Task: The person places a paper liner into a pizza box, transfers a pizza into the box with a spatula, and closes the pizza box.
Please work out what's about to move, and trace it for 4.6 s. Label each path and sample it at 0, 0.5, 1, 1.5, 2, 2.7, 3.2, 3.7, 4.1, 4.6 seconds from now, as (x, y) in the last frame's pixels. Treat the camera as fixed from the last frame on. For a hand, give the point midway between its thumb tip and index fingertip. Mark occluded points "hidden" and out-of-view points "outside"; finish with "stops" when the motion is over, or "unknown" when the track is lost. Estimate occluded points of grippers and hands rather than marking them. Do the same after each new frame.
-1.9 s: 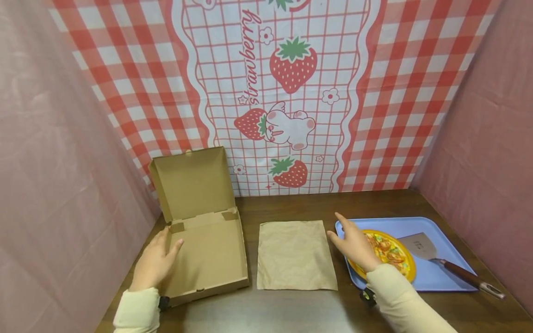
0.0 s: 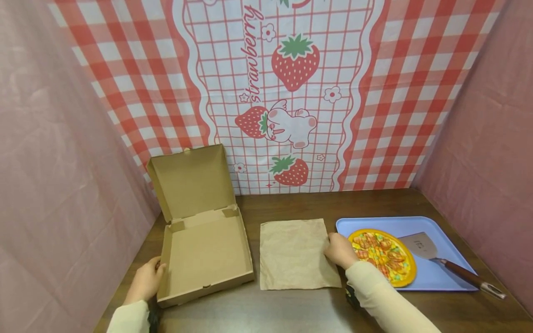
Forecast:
brown paper liner: (297, 254) (298, 255) (299, 247) (297, 231) (275, 228) (244, 235) (230, 241) (222, 244) (220, 245) (214, 248)
right hand: (333, 246) (334, 243) (334, 234) (334, 222) (313, 218) (282, 221) (267, 227) (258, 228) (253, 228) (248, 229)

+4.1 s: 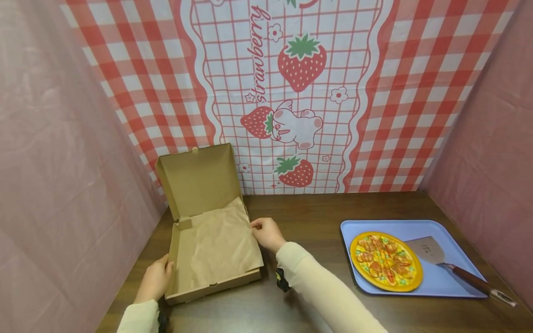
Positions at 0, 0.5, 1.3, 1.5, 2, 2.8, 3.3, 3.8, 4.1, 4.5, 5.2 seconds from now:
brown paper liner: (224, 244) (218, 246) (215, 251) (215, 252) (215, 253) stops
left hand: (177, 257) (177, 257) (178, 257) (178, 257) (178, 257) (178, 257) (176, 255) (176, 243) (196, 229) (244, 224) (325, 251)
right hand: (257, 228) (252, 229) (251, 238) (247, 236) (246, 236) (266, 233) (320, 224) (386, 220) (420, 226) (459, 241) (473, 264)

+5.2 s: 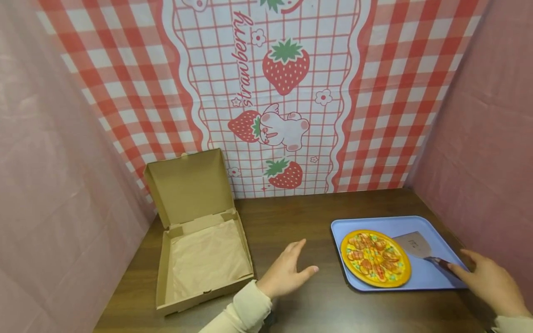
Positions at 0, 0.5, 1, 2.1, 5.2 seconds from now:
left hand: (316, 250) (336, 267) (348, 270) (350, 262) (350, 261)
right hand: (458, 256) (458, 265) (456, 270) (455, 277) unknown

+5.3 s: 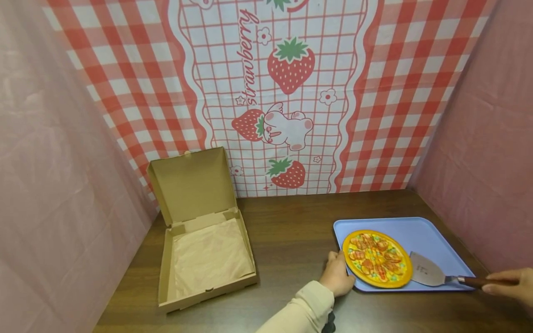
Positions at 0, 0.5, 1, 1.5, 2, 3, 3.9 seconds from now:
toy pizza: (377, 259) (377, 259) (377, 258) (376, 259) (376, 258) (376, 257) (378, 247)
metal spatula with wooden handle: hidden (440, 275) (424, 269) (420, 267) (418, 267) (417, 267) (420, 259)

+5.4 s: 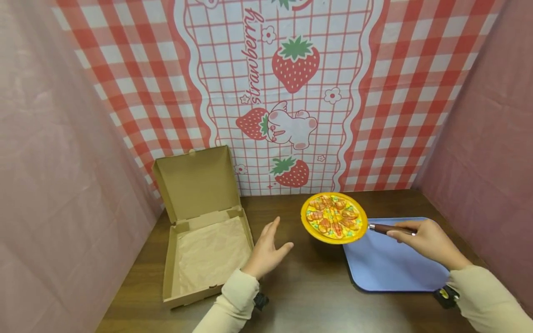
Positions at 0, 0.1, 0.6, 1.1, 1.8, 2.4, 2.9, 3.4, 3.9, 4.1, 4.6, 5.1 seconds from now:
toy pizza: (334, 217) (328, 217) (300, 215) (275, 218) (243, 223) (227, 236) (216, 246) (212, 249) stops
metal spatula with wooden handle: (373, 227) (367, 226) (337, 222) (311, 221) (278, 222) (261, 231) (250, 238) (245, 243) stops
left hand: (291, 229) (282, 228) (242, 229) (194, 235) (173, 254) (174, 261) stops
right hand: (392, 230) (385, 228) (354, 225) (328, 222) (294, 222) (275, 232) (263, 240) (258, 244) stops

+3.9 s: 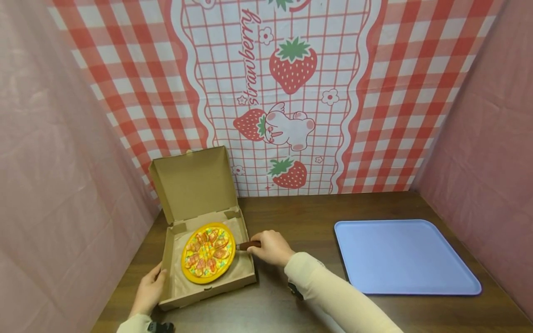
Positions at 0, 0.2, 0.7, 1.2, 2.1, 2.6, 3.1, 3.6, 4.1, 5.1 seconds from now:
metal spatula with wooden handle: (241, 246) (241, 246) (241, 246) (239, 244) (239, 239) (241, 235) (241, 235) (244, 231) (244, 231) (250, 224)
right hand: (253, 248) (254, 248) (254, 247) (253, 245) (255, 240) (256, 238) (257, 237) (259, 233) (259, 233) (267, 228)

